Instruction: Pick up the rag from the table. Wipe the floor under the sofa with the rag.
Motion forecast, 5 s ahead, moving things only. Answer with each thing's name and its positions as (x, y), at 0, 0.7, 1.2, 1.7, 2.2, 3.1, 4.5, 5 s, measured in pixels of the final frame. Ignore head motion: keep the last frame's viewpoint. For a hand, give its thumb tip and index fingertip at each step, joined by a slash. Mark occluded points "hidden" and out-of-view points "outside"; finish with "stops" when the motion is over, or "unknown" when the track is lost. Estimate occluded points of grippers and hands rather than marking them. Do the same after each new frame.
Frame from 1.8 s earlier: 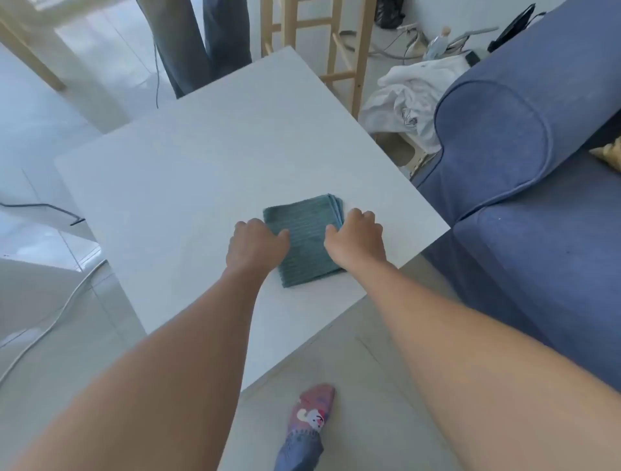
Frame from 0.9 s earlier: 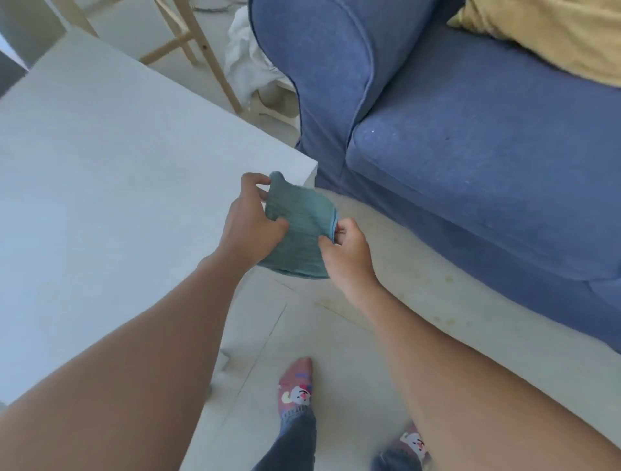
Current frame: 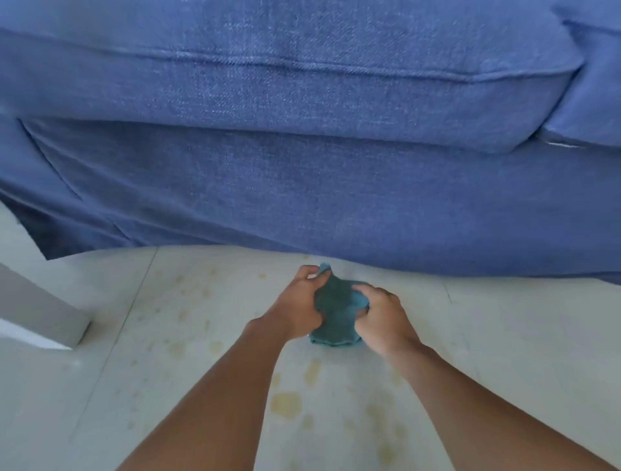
folded teal rag: (338, 310) (368, 327) (383, 351) (412, 358) (456, 395) (508, 342) (361, 451) (350, 428)
left hand: (314, 314)/(326, 272) (322, 325)/(331, 288) (264, 363)/(301, 287) (261, 362)/(300, 288) (287, 380)/(333, 304) (274, 354)/(319, 286) (244, 387)/(290, 303) (226, 374)/(271, 286)
right hand: (365, 314)/(349, 284) (386, 320)/(388, 298) (365, 352)/(372, 318) (392, 355)/(414, 326) (432, 384)/(466, 363) (484, 332)/(511, 321) (326, 455)/(356, 415) (315, 439)/(341, 395)

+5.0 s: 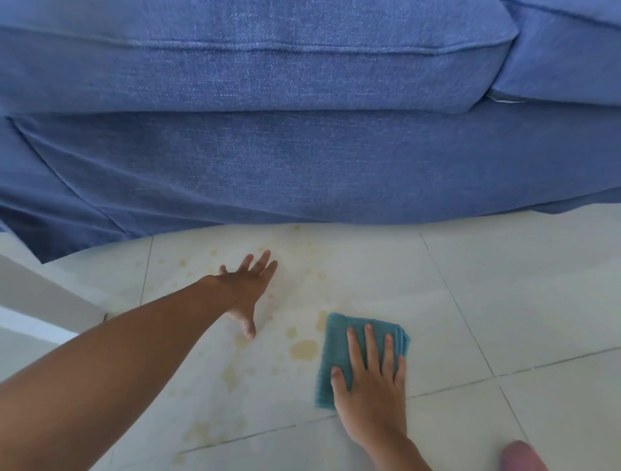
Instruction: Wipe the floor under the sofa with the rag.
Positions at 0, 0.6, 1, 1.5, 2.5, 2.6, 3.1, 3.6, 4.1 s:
folded teal rag: (361, 363) (347, 295) (329, 260) (281, 247) (274, 278) (284, 292) (319, 342) (280, 394) (206, 423)
left hand: (248, 339)/(273, 259) (234, 352)/(255, 270) (236, 351)/(255, 270) (228, 347)/(230, 276) (171, 409)/(191, 310) (171, 410)/(190, 311) (146, 434)/(176, 321) (122, 470)/(149, 339) (110, 467)/(130, 342)
right hand: (334, 377)/(348, 341) (326, 297)/(336, 265) (312, 264)/(319, 236) (263, 251)/(270, 225) (255, 285)/(261, 254) (265, 299)/(271, 266) (298, 358)/(308, 321) (252, 419)/(270, 368) (168, 457)/(173, 402)

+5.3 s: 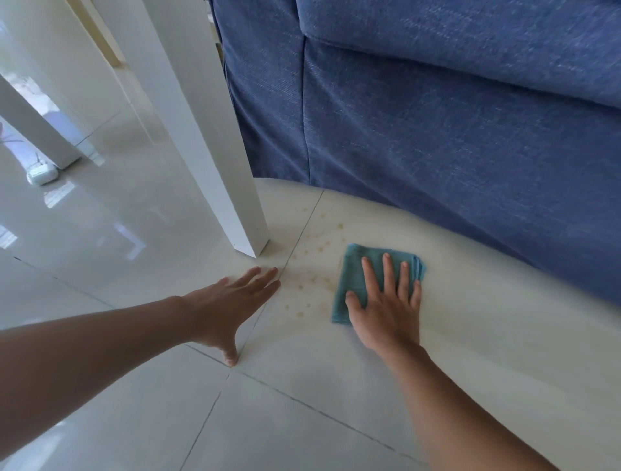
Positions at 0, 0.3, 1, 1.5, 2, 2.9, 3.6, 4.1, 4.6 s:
folded teal rag: (377, 286) (355, 245) (315, 234) (363, 270) (366, 308) (301, 296) (255, 300) (426, 325) (452, 290)
left hand: (241, 363)/(281, 274) (240, 359)/(280, 280) (237, 358)/(280, 281) (237, 362)/(282, 283) (237, 361)/(270, 279) (216, 378)/(223, 276) (215, 385)/(217, 278) (315, 356)/(333, 271) (337, 356)/(350, 276)
right hand: (353, 291)/(369, 255) (334, 249)/(342, 217) (297, 241)/(298, 211) (341, 275)/(347, 241) (342, 313)/(360, 276) (272, 305)/(287, 264) (234, 311)/(241, 269) (406, 334)/(424, 296) (420, 286)/(451, 263)

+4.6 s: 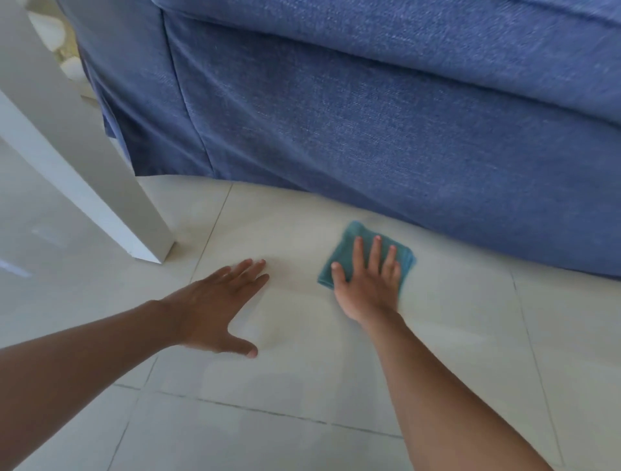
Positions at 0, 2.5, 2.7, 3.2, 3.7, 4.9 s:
folded teal rag: (367, 263) outside outside outside outside (311, 330)
left hand: (261, 349)/(267, 266) outside/(137, 382) outside/(131, 379) outside/(130, 368) outside/(126, 372) (293, 303)/(301, 266)
right hand: (338, 264)/(363, 238) outside outside outside outside (345, 300)/(344, 276)

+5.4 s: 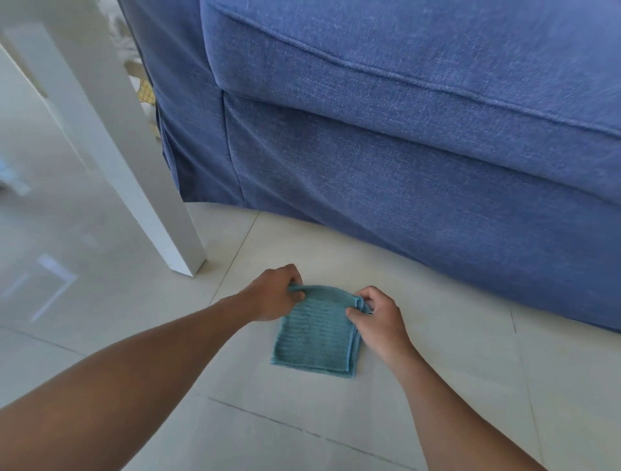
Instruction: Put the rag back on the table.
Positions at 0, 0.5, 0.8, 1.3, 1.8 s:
folded teal rag: (320, 330) (311, 163) outside outside outside
left hand: (301, 292)/(298, 289) (266, 106)/(297, 114) outside unknown
right hand: (349, 312)/(351, 307) (357, 137)/(368, 105) outside outside outside

